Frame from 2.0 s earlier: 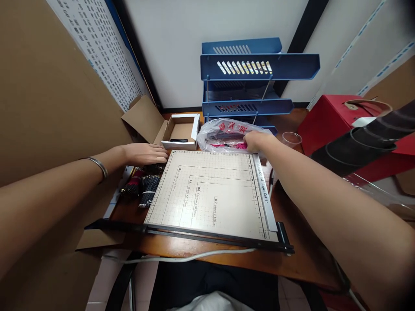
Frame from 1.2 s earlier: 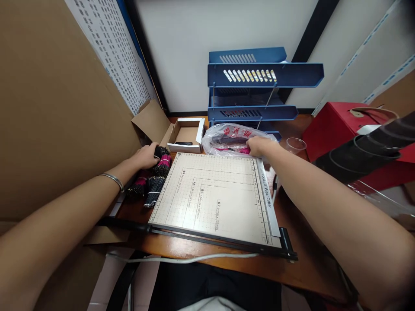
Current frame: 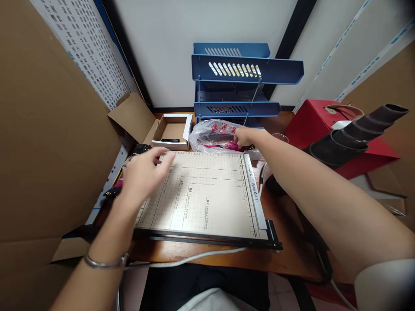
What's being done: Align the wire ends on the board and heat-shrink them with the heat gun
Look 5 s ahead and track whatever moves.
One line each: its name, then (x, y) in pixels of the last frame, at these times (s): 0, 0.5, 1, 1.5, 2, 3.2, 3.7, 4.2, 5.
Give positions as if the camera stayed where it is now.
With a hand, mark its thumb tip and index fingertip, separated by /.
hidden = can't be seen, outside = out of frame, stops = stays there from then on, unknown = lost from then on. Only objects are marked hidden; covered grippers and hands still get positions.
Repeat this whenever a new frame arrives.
bunch of short pink wires with black sleeves: hidden hidden (232, 138) (230, 134) (212, 184) (225, 186) (223, 188) (226, 189) (228, 192)
left hand: (173, 155)/(168, 154) (197, 184)/(199, 184) (199, 187)/(202, 188) (199, 187)/(202, 190) (216, 197)/(206, 169) (219, 192)/(222, 183) (213, 190)/(218, 184) (220, 190)/(221, 190) (224, 200)/(226, 192)

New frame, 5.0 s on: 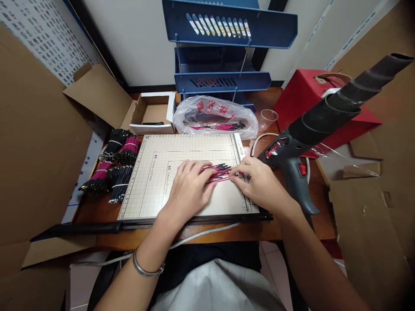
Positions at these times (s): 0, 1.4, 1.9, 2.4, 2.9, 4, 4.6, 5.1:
left hand: (215, 181)/(217, 173) (221, 179)/(222, 174) (222, 175)/(221, 176) (208, 191)/(208, 189) (212, 183)/(214, 175) (210, 186)/(208, 187) (208, 188)/(204, 190) (210, 127)/(207, 130)
right hand: (232, 175)/(229, 177) (231, 173)/(230, 177) (240, 169)/(239, 172) (232, 174)/(230, 177) (235, 172)/(234, 176) (233, 171)/(228, 172) (234, 171)/(233, 174) (245, 170)/(245, 174)

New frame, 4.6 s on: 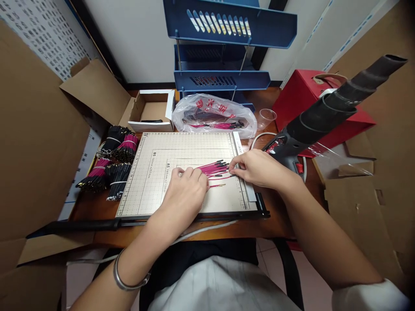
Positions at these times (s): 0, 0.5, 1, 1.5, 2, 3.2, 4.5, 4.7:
bunch of short pink wires with black sleeves: (213, 169) (212, 169) (212, 169) (212, 169) (214, 169) (223, 168) stops
left hand: (207, 186)/(203, 187) (209, 126)/(206, 129) (229, 123)/(224, 119) (209, 108)/(209, 110) (204, 167)/(201, 158) (236, 189)/(224, 166) (236, 194)/(227, 171) (236, 194)/(227, 171)
right hand: (233, 169)/(231, 172) (244, 168)/(243, 172) (242, 170)/(240, 173) (238, 126)/(239, 124) (230, 127)/(230, 125) (240, 175)/(237, 172) (239, 173)/(237, 174) (238, 171)/(235, 170)

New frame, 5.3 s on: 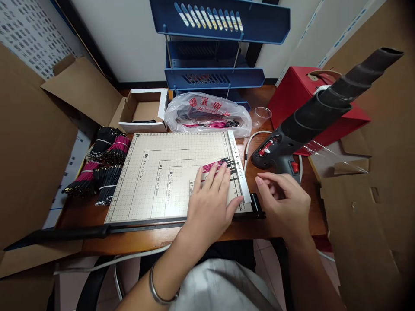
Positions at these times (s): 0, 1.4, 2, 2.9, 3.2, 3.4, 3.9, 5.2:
left hand: (243, 197)/(230, 171) (219, 182)/(221, 175) (196, 166)/(198, 167) (214, 161)/(212, 160) (209, 173)/(209, 174) (211, 173)/(210, 176) (212, 169)/(211, 174) (219, 125)/(215, 122)
right hand: (259, 180)/(257, 175) (229, 178)/(228, 177) (226, 168)/(223, 170) (225, 171)/(226, 172) (228, 158)/(227, 161) (225, 124)/(223, 125) (228, 116)/(225, 114) (257, 201)/(255, 199)

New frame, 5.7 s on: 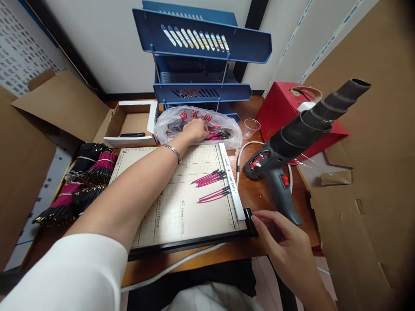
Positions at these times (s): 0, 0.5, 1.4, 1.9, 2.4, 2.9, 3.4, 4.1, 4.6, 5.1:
bunch of short pink wires with black sleeves: (211, 184) (211, 184) (221, 189) (220, 189) (215, 186) (219, 188) (217, 187) (219, 187) (215, 185) (213, 185)
left hand: (209, 138)/(207, 136) (211, 154)/(209, 145) (224, 196)/(220, 178) (227, 202)/(221, 180) (238, 204)/(225, 179) (228, 203)/(220, 181) (229, 206)/(222, 183) (228, 203)/(224, 183) (234, 213)/(225, 185) (238, 216)/(227, 188)
right hand: (255, 220)/(253, 217) (233, 189)/(225, 180) (247, 222)/(241, 207) unknown

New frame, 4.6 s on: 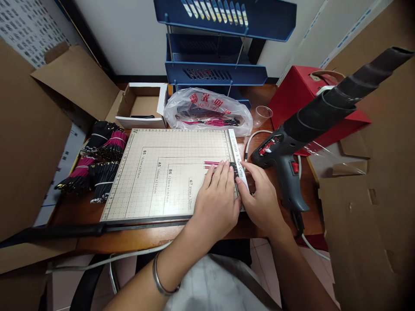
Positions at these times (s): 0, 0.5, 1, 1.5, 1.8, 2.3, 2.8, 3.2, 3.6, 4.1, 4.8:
bunch of short pink wires with black sleeves: (222, 167) (220, 167) (221, 167) (220, 168) (221, 169) (220, 169) (220, 168) (221, 167) (228, 169) stops
left hand: (240, 194)/(232, 168) (243, 197)/(233, 171) (240, 199)/(230, 172) (243, 200)/(235, 172) (243, 205)/(232, 180) (242, 204)/(235, 180) (241, 203)/(240, 175) (238, 185)/(235, 163) (234, 177)/(231, 156) (235, 181)/(231, 161) (236, 185)/(232, 161)
right hand: (240, 179)/(240, 163) (238, 172)/(238, 153) (241, 174)/(239, 155) (239, 174)/(238, 155) (241, 183)/(239, 158) (239, 178)/(237, 160) (241, 172)/(240, 158) (239, 173)/(239, 159) stops

